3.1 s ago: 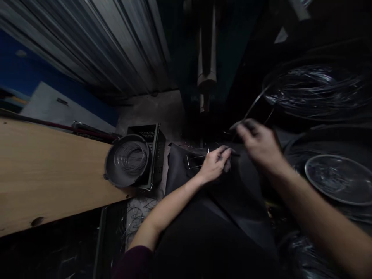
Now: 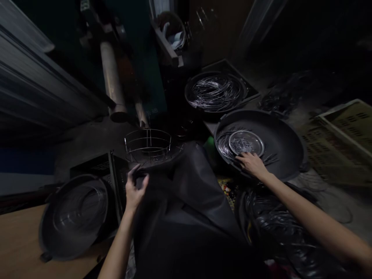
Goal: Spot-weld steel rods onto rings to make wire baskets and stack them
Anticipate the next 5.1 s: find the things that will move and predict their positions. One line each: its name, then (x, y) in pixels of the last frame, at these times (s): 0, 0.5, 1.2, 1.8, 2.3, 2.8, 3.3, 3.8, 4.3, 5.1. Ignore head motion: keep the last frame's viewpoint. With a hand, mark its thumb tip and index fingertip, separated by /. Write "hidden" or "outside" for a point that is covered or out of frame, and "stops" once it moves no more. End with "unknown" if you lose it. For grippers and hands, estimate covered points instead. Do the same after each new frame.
curved wire basket frame: (148, 146) (148, 146) (148, 146) (148, 146) (154, 145) (150, 146) (151, 147) (154, 155) (171, 175) (174, 189)
curved steel rod: hidden hidden (256, 106) (178, 117) (152, 129) (140, 134) (143, 139) (147, 129) (173, 159) (161, 152)
left hand: (148, 177)/(139, 166) (215, 160)/(220, 154) (198, 164)/(201, 157) (177, 160)/(181, 156) (143, 147)/(125, 131) (137, 149)/(117, 135) (135, 148)/(117, 134) (144, 161)/(132, 144) (170, 192)/(179, 181) (155, 171)/(167, 163)

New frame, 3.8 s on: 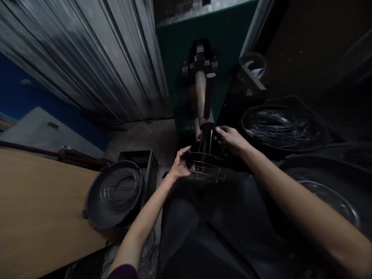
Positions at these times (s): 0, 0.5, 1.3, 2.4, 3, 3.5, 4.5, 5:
curved wire basket frame: (205, 165) (214, 192) (215, 209) (210, 208) (218, 184) (206, 156) (204, 153) (205, 152)
curved steel rod: (210, 139) (227, 177) (208, 164) (214, 168) (223, 151) hidden hidden hidden
left hand: (194, 167)/(191, 148) (209, 210)/(225, 203) (216, 181)/(222, 178) (203, 215)/(206, 193) (209, 190)/(207, 165) (202, 163)/(197, 145) (200, 157)/(193, 137) (200, 154)/(193, 134)
right hand: (212, 126)/(215, 130) (219, 163)/(228, 158) (211, 154)/(207, 153) (207, 183)/(211, 183) (210, 161)/(218, 159) (205, 135)/(213, 136) (202, 132)/(210, 132) (201, 131)/(210, 132)

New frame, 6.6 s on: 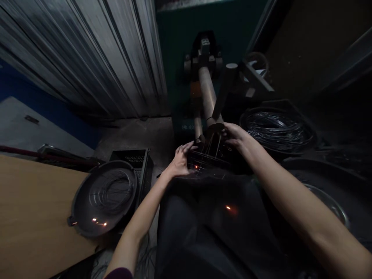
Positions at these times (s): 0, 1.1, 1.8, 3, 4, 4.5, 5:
curved wire basket frame: (208, 161) (217, 216) (221, 220) (220, 217) (223, 221) (210, 195) (204, 169)
left hand: (196, 172)/(191, 143) (192, 154)/(196, 148) (198, 149)/(200, 144) (195, 150)/(198, 143) (172, 169)/(175, 165) (174, 185)/(182, 181) (173, 166)/(179, 170)

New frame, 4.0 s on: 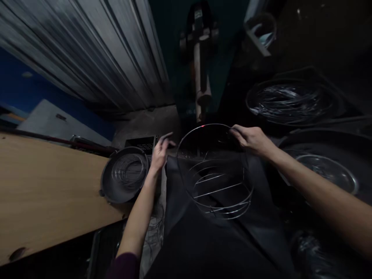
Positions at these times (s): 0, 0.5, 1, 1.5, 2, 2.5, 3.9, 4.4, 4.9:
curved wire basket frame: (218, 182) (208, 164) (204, 145) (192, 142) (188, 141) (187, 140) (184, 145) (199, 155) (198, 160)
left hand: (174, 143)/(177, 141) (177, 159)/(185, 156) (175, 143)/(181, 146) (172, 138)/(176, 139) (170, 139)/(175, 140) (170, 137)/(175, 139) (175, 145)/(179, 146) (172, 147)/(180, 150) (183, 153)/(187, 160)
right hand: (232, 132)/(232, 139) (263, 140)/(251, 142) (316, 164)/(315, 175) (266, 145)/(263, 147) (209, 127)/(213, 131) (206, 127)/(210, 128) (193, 140)/(193, 140) (205, 168)/(202, 168) (306, 172)/(325, 178)

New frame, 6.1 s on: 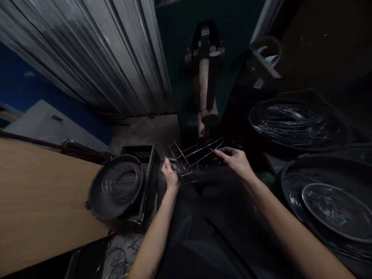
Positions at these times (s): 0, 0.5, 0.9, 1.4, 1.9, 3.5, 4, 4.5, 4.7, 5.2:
curved wire basket frame: hidden hidden hidden hidden hidden (109, 196) (151, 191) (206, 185) (213, 193) (224, 194)
left hand: (166, 157)/(175, 162) (166, 154)/(175, 160) (166, 153)/(175, 159) (166, 151)/(174, 158) (164, 146)/(170, 153) (112, 203)/(110, 199) unknown
right hand: (212, 150)/(215, 153) (207, 144)/(212, 146) (208, 143)/(212, 146) (207, 140)/(211, 143) (220, 143)/(222, 147) unknown

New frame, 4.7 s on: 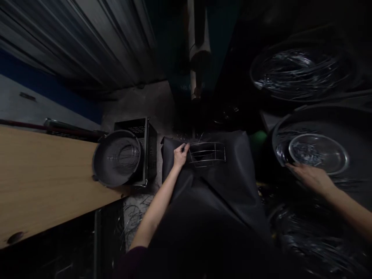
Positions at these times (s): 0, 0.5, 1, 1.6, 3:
curved wire basket frame: (206, 153) (216, 151) (208, 152) (208, 151) (195, 108)
curved steel rod: hidden (317, 133) outside (223, 122) (203, 102)
left hand: (191, 144)/(189, 150) (199, 138)/(203, 138) (295, 142)/(297, 126) (212, 162)/(207, 137) unknown
right hand: (299, 175)/(294, 173) (328, 138)/(327, 139) outside (217, 123)/(218, 127) (194, 80)/(201, 81)

